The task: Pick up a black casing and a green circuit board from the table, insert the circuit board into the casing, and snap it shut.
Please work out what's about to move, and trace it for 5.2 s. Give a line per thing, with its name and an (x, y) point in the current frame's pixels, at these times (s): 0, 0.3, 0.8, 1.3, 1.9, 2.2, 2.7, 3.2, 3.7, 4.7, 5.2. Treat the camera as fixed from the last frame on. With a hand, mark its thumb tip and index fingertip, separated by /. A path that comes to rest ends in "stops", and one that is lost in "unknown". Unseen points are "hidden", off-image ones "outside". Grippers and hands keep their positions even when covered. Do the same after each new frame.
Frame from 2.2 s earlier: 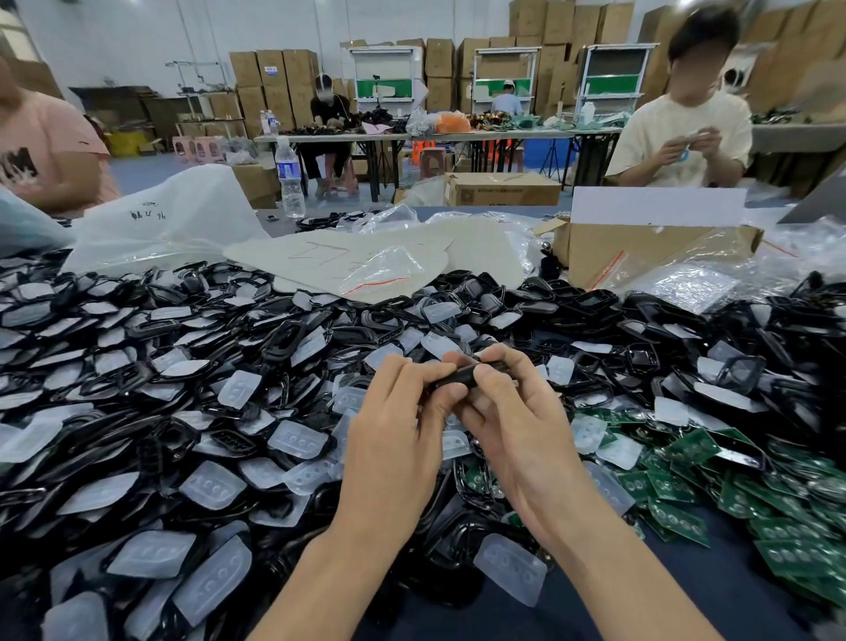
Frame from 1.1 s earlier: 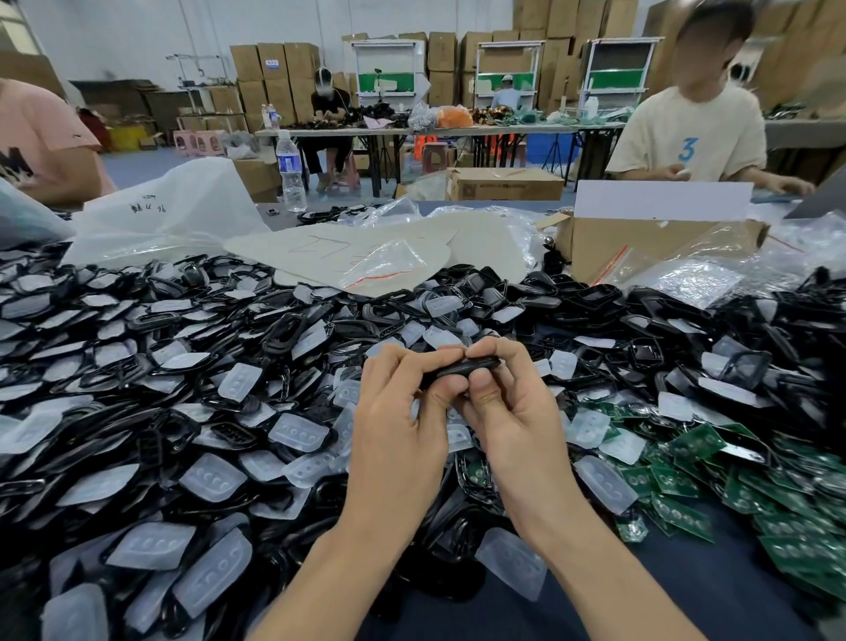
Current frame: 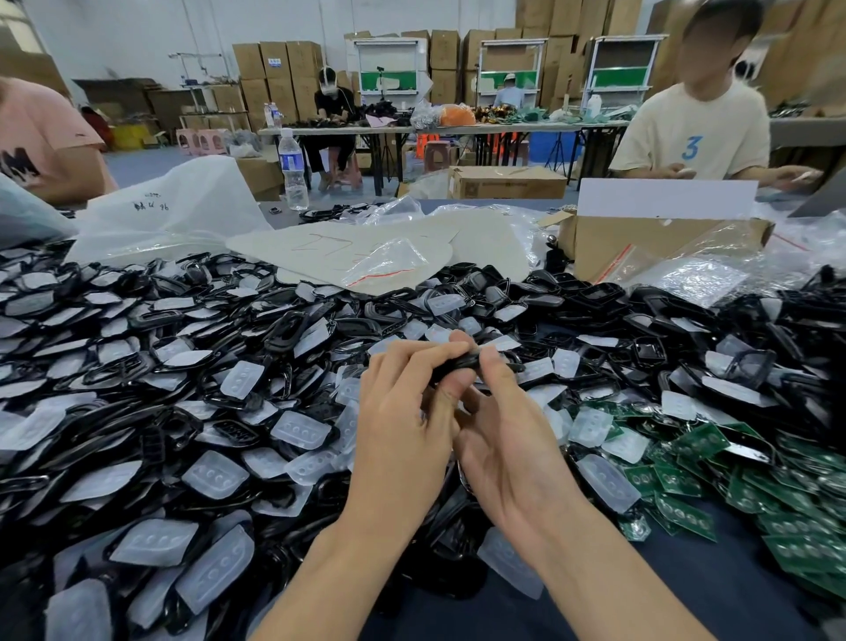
left hand: (463, 365)/(469, 339) (445, 371)/(457, 349) (438, 374)/(458, 356) (437, 375)/(459, 355) (452, 363)/(465, 338) (456, 363)/(466, 337) (432, 344)/(444, 349) (460, 360)/(467, 341) (434, 363)/(452, 337) (444, 367)/(447, 347) (419, 382)/(448, 355)
right hand: (485, 351)/(443, 339) (477, 356)/(439, 340) (470, 358)/(436, 342) (473, 358)/(437, 340) (486, 346)/(445, 343) (493, 344)/(453, 345) (465, 356)/(450, 343) (503, 344)/(476, 342) (499, 341)/(469, 338) (485, 353)/(440, 340) (483, 358)/(444, 345)

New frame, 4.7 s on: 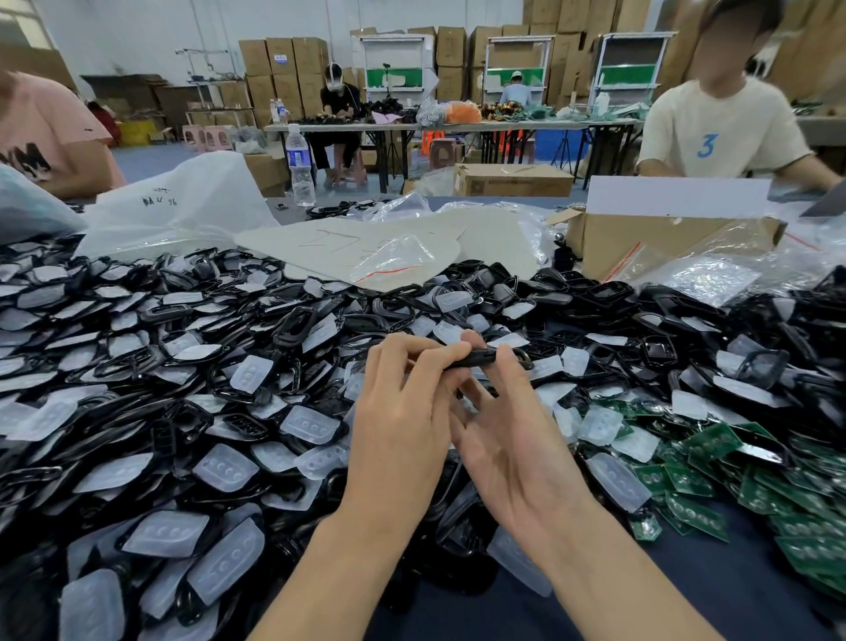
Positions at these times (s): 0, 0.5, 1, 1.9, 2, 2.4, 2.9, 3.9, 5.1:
left hand: (456, 363)/(459, 344) (430, 378)/(459, 352) (466, 361)/(460, 338) (446, 359)/(446, 342) (455, 363)/(449, 347) (455, 351)/(464, 339) (444, 360)/(464, 341) (453, 354)/(483, 359) unknown
right hand: (498, 349)/(451, 336) (496, 355)/(455, 342) (505, 344)/(455, 334) (499, 340)/(459, 324) (483, 344)/(462, 322) (481, 359)/(463, 328) (472, 365)/(453, 326) (470, 358)/(460, 337) unknown

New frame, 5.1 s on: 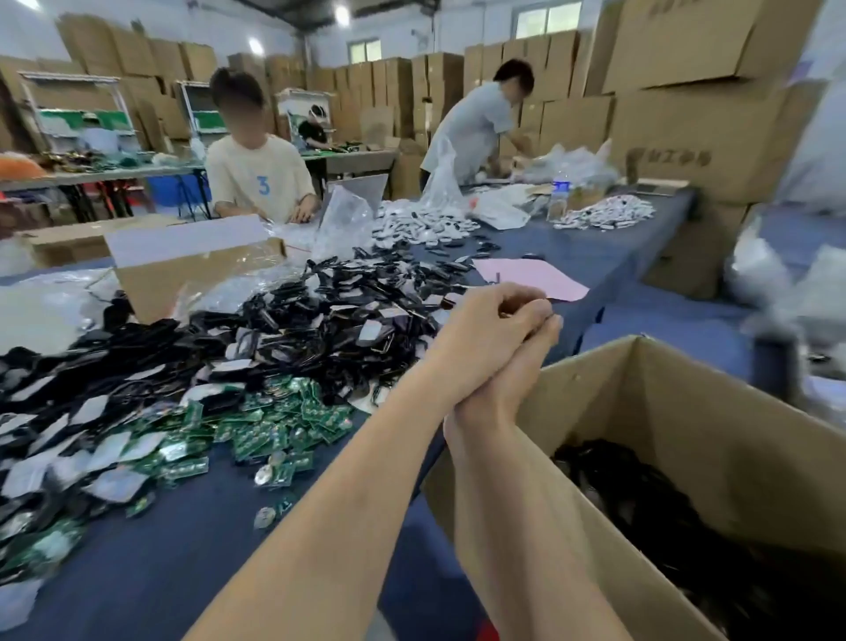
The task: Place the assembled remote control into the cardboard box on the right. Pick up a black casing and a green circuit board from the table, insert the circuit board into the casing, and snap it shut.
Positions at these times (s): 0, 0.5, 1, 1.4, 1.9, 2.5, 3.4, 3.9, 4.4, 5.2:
left hand: (542, 305)/(546, 299) (114, 324)/(150, 332) outside outside outside outside outside outside outside outside

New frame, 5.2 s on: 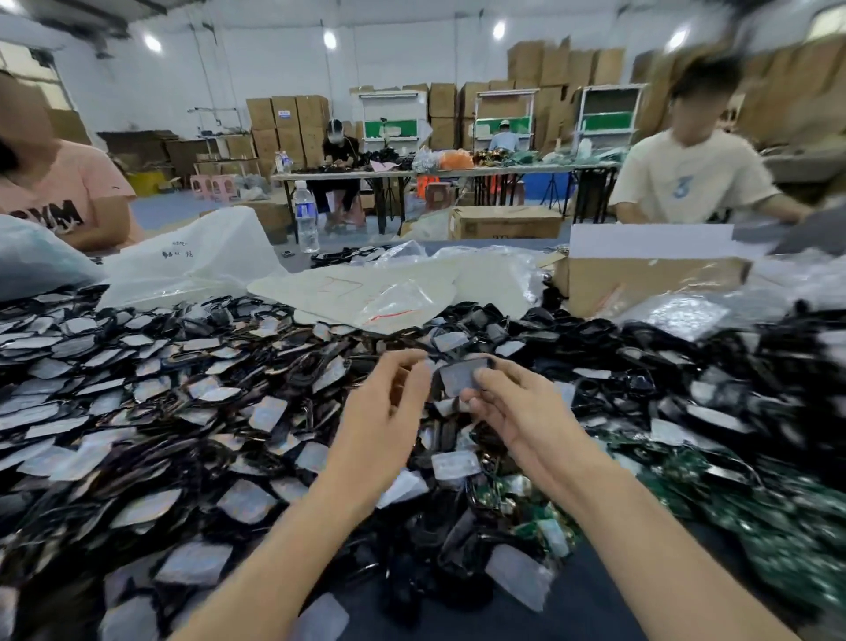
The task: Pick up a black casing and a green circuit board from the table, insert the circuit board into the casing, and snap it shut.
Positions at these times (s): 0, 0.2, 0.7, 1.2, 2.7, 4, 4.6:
black casing half with translucent button pad: (463, 377) (516, 391) (528, 414) (533, 421) (569, 429) stops
left hand: (430, 366)/(438, 362) (502, 391)/(513, 384) (511, 408)/(536, 401) (519, 413)/(544, 405) (537, 442)/(558, 421) (532, 449)/(559, 432) (533, 443)/(554, 421)
right hand: (472, 370)/(467, 366) (521, 389)/(515, 378) (535, 402)/(521, 402) (528, 413)/(520, 410) (547, 406)/(548, 402) stops

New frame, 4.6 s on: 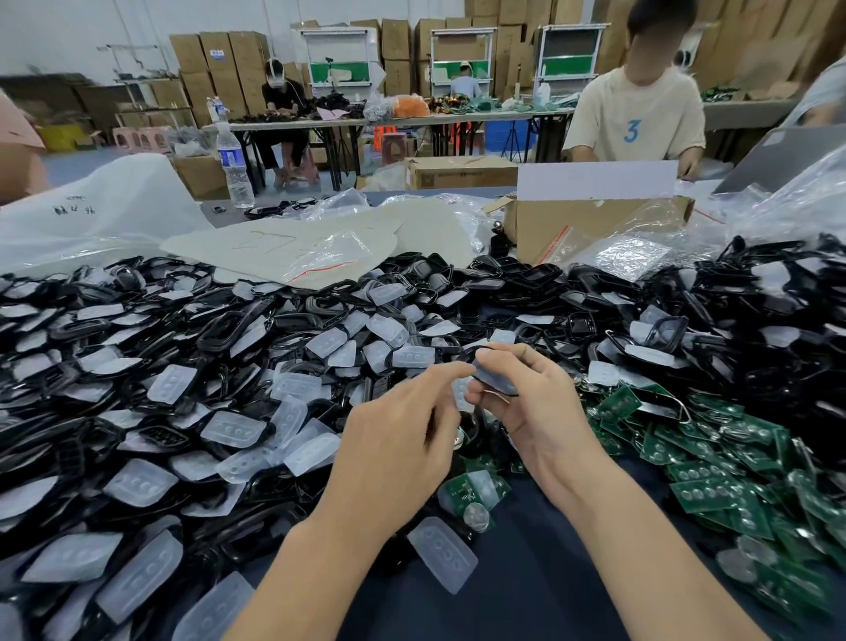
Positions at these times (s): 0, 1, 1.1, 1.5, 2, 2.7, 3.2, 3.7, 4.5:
black casing half with translucent button pad: (493, 379) (459, 374) (443, 358) (445, 353) (451, 357) (449, 373) (460, 408) (427, 491) (424, 621)
left hand: (450, 393)/(474, 367) (430, 355)/(438, 352) (414, 348)/(417, 346) (416, 344)/(416, 343) (421, 349)/(423, 343) (435, 362)/(449, 360) (441, 406)/(457, 399) (413, 503)/(425, 490) (395, 533)/(384, 554)
right hand: (474, 354)/(477, 352) (458, 349)/(433, 355) (462, 354)/(441, 344) (461, 370)/(451, 333) (455, 367)/(443, 333) (456, 366)/(438, 357) (466, 398)/(448, 393) (447, 487)/(420, 487) (542, 431)/(515, 416)

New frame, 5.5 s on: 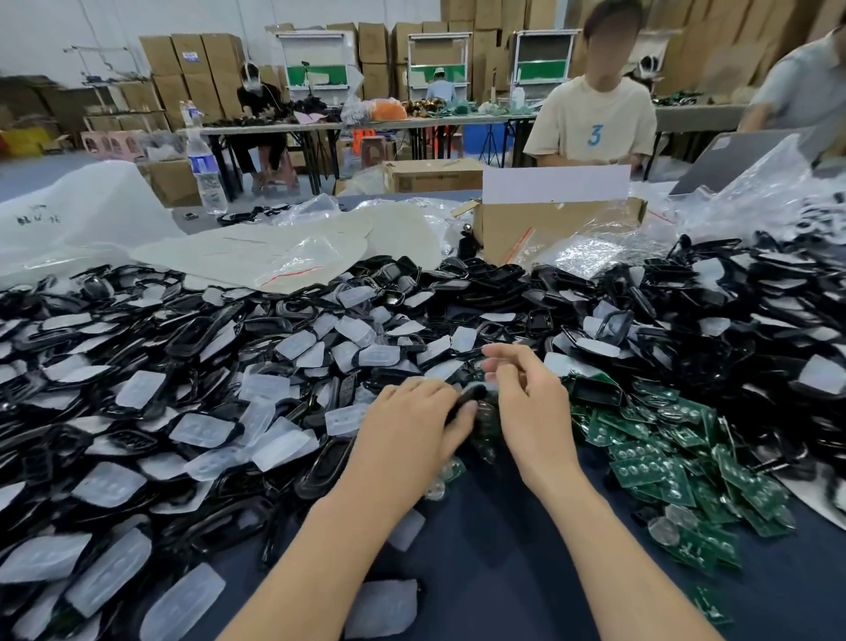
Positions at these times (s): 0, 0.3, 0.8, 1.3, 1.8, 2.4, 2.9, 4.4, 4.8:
black plastic shell piece: (468, 398) (417, 377) hidden hidden hidden hidden hidden hidden hidden
green circuit board: hidden hidden hidden hidden hidden (454, 394) (382, 338) (406, 341) (406, 347)
black casing half: hidden hidden hidden hidden hidden hidden (482, 340) (473, 339) (423, 342)
left hand: (472, 403)/(452, 419) (426, 375)/(407, 408) (449, 401)/(444, 381) (464, 414)/(485, 402) (455, 406)/(476, 390) (446, 375)/(442, 381) (367, 337)/(381, 332) (396, 343)/(402, 334) (393, 342)/(394, 334)
right hand: (505, 364)/(481, 351) (483, 370)/(460, 359) (513, 361)/(488, 346) (523, 378)/(521, 348) (516, 382)/(508, 354) (509, 362)/(504, 339) (470, 335)/(482, 336) (470, 325)/(455, 315) (432, 361)/(415, 332)

